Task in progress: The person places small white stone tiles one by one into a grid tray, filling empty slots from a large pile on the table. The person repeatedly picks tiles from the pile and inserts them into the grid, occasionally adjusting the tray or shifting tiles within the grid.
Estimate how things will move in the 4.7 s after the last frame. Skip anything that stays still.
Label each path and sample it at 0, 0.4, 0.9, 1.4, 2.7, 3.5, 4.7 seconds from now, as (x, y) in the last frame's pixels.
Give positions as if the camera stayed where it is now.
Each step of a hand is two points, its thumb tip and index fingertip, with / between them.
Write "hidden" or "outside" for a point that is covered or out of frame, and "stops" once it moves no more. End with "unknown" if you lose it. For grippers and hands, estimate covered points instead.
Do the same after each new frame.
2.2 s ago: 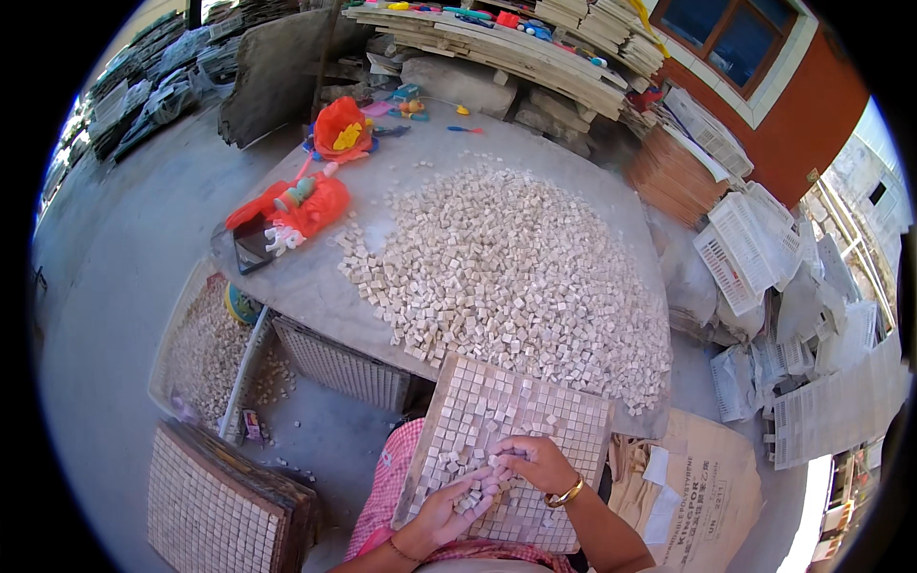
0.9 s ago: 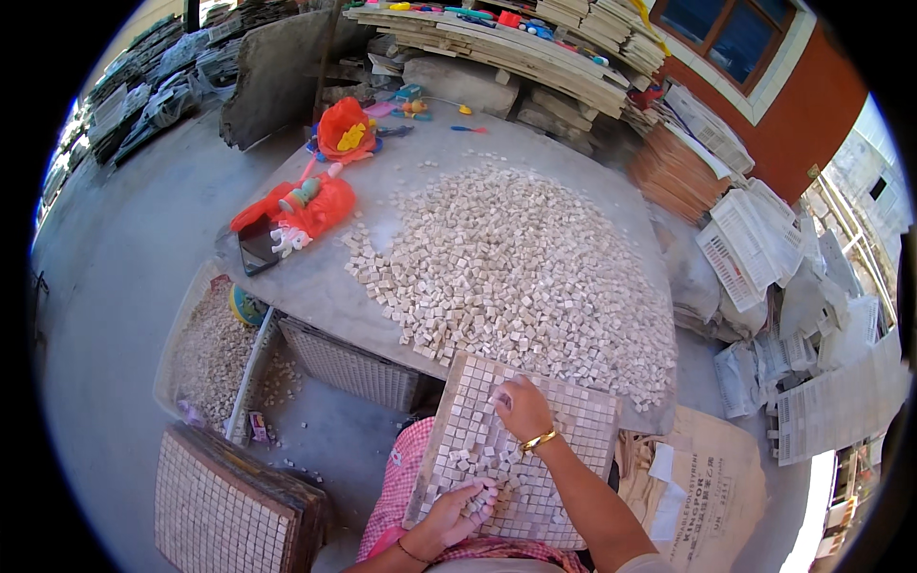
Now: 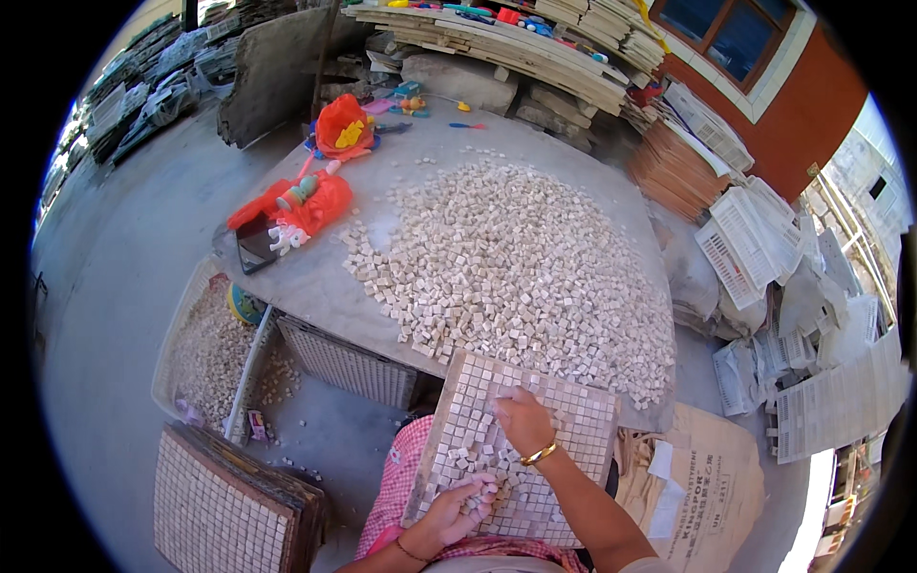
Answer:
scattered loose white stone tiles: (479, 458) (479, 458) (479, 458) (479, 458) (479, 458) (490, 444) (487, 433)
left hand: (477, 483)/(489, 479) (476, 484)/(489, 480) (476, 484)/(489, 480) (475, 484)/(489, 480) (219, 366)/(224, 366) (501, 432)/(508, 390) (504, 504)/(510, 456)
right hand: (496, 411)/(499, 408) (489, 414)/(494, 408) (491, 410)/(495, 402) (484, 407)/(491, 400) (536, 514)/(539, 503) (568, 508)/(572, 500) (551, 511)/(561, 489)

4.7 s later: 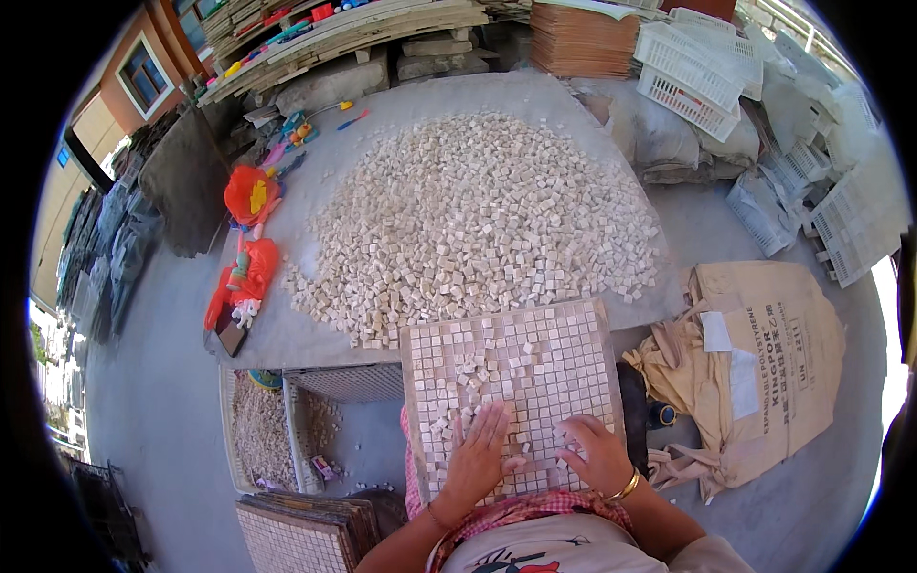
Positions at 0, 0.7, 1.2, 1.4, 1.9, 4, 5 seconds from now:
left hand: (520, 458)/(503, 409) (481, 370)/(468, 336) (473, 277)/(470, 274) (474, 276)/(471, 271) (468, 335)/(475, 337) (479, 263)/(489, 274) (503, 217)/(514, 213)
right hand: (562, 454)/(565, 427) (533, 373)/(532, 356) (496, 270)/(500, 264) (496, 269)/(502, 262) (511, 267)/(533, 231) (541, 175)/(533, 181) (507, 221)/(500, 206)

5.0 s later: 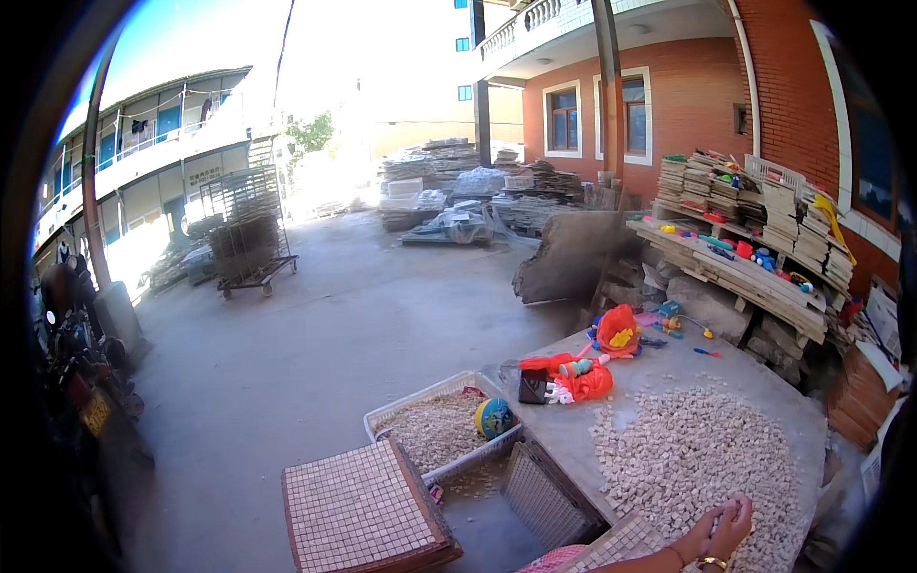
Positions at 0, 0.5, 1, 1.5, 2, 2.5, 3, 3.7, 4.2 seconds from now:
left hand: (730, 505)/(736, 508) (713, 509)/(724, 507) (626, 567)/(636, 567) outside outside outside outside outside outside
right hand: (735, 509)/(739, 498) (725, 499)/(729, 493) outside outside outside outside outside outside outside

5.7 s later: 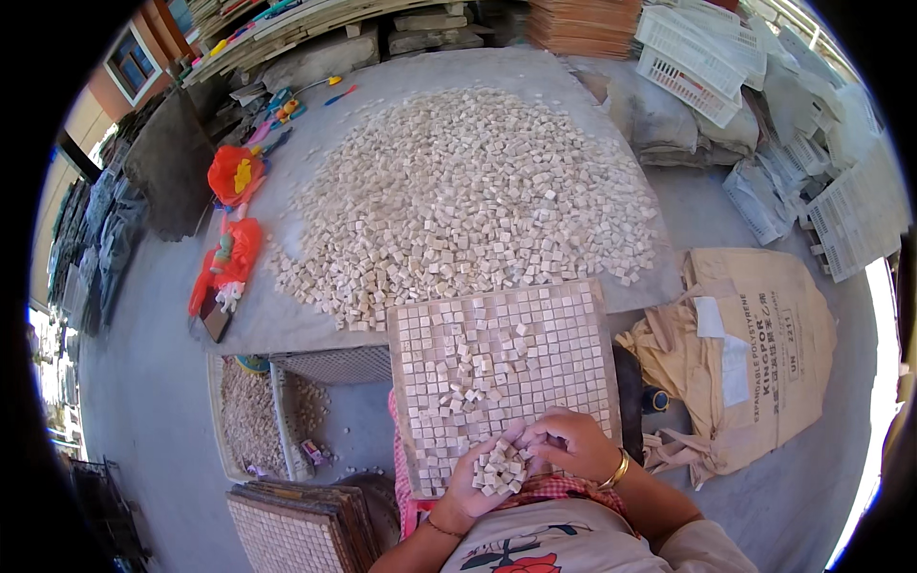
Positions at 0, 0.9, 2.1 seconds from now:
handful of small white stone tiles: (500, 468) (493, 461) (491, 444)
left hand: (495, 437)/(520, 429) (485, 433)/(513, 417) (481, 417)/(497, 404)

